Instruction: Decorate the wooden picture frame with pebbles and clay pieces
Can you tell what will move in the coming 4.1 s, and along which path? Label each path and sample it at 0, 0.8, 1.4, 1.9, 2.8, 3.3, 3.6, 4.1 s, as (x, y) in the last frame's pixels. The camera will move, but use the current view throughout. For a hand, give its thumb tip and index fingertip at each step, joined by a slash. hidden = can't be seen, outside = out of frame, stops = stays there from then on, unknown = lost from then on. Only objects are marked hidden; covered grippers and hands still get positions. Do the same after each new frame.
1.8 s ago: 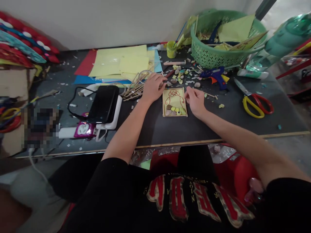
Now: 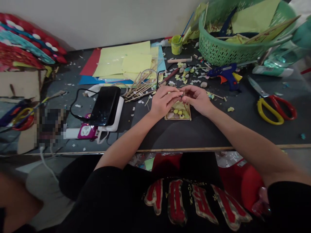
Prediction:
dark gray pebble: (183, 95) (186, 89) (190, 87) (184, 90) (182, 92) (180, 94) stops
left hand: (180, 98)/(181, 94) (165, 82)/(161, 85) (154, 81)/(150, 87) (180, 95)/(182, 87) (177, 97)/(177, 95) (176, 99)/(178, 98) (177, 100)/(176, 100) (176, 99)/(175, 101)
right hand: (181, 100)/(180, 92) (191, 90)/(185, 86) (187, 92)/(191, 83) (185, 90)/(182, 88) (182, 93)/(178, 91) (181, 95)/(177, 94) (180, 95)/(177, 95) (178, 98)/(176, 96)

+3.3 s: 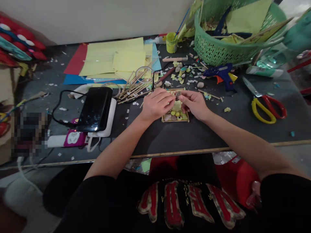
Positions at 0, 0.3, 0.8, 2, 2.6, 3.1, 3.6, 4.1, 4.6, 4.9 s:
left hand: (173, 101)/(175, 100) (175, 101)/(174, 102) (173, 101)/(172, 103) (173, 99)/(171, 100) (175, 98)/(174, 97) (174, 98)/(174, 99) (173, 102)/(170, 103) (171, 102)/(170, 104) (166, 98)/(167, 99) (177, 100)/(175, 96)
right hand: (179, 97)/(174, 96) (178, 97)/(175, 97) (176, 100)/(173, 97) (179, 95)/(175, 96) (178, 96)/(177, 94) (177, 98)/(177, 94) (174, 102)/(174, 97) (176, 102)/(173, 96) (179, 98)/(175, 95) (179, 97)/(176, 94)

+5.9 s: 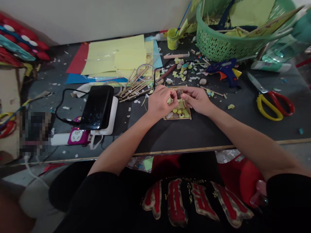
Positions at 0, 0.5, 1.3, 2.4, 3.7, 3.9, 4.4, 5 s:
left hand: (175, 97)/(173, 99) (174, 94)/(173, 96) (172, 94)/(171, 93) (177, 98)/(175, 88) (181, 99)/(182, 94) (178, 96)/(180, 93) (176, 95)/(180, 91) (175, 97)/(180, 96)
right hand: (180, 96)/(176, 94) (181, 94)/(175, 93) (181, 96)/(175, 98) (185, 95)/(179, 101) (181, 91)/(180, 97) (182, 91)/(178, 94) (181, 97)/(177, 95) (180, 100)/(176, 97)

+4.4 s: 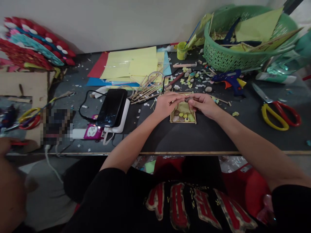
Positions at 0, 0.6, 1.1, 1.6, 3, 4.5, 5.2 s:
dark gray pebble: (188, 99) (189, 100) (189, 103) (185, 106) stops
left hand: (183, 100)/(186, 97) (182, 102)/(186, 100) (177, 95)/(179, 91) (176, 93)/(176, 93) (164, 92)/(163, 92) unknown
right hand: (188, 102)/(184, 100) (187, 104)/(183, 102) (187, 107)/(185, 102) stops

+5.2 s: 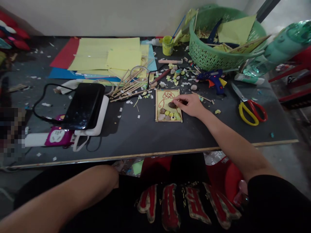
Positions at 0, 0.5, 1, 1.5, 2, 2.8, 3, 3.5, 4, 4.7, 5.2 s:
thin white tape roll: (139, 74) (141, 75) (170, 97) (168, 88) (168, 88) (169, 89) (172, 93) (179, 90) (174, 97) (171, 96) (171, 96)
right hand: (174, 102)/(172, 103) (175, 100)/(173, 101) (173, 101)/(171, 97) (179, 95)/(176, 94) (177, 98)/(174, 97) (179, 96)/(176, 96) (178, 101)/(176, 99) (174, 108)/(172, 106) (172, 112)/(171, 107) (174, 106)/(176, 90) (174, 106)/(176, 89)

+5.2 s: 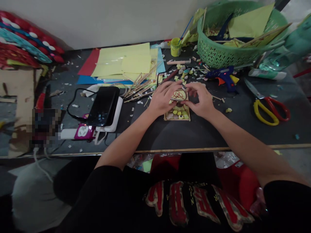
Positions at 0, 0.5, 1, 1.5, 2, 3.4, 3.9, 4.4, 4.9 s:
thin white tape roll: (179, 95) (177, 93) (183, 88) (188, 90) hidden hidden hidden (154, 94) (154, 94)
small white tape strip: hidden hidden hidden hidden hidden (185, 95) (182, 103) (185, 96) (187, 84)
left hand: (179, 100)/(182, 86) (180, 100)/(178, 85) (183, 100)/(183, 86) (181, 97)/(180, 96) (183, 101)/(184, 102) (179, 102)/(180, 96) (182, 109)/(183, 103) (181, 107)/(181, 102) (180, 107)/(180, 105)
right hand: (182, 104)/(184, 87) (183, 99)/(190, 79) (187, 95)/(184, 94) (185, 97)/(183, 99) (188, 102)/(185, 105) (184, 96)/(186, 96) (179, 104)/(183, 105) (182, 96)/(187, 99) (190, 83)/(191, 87)

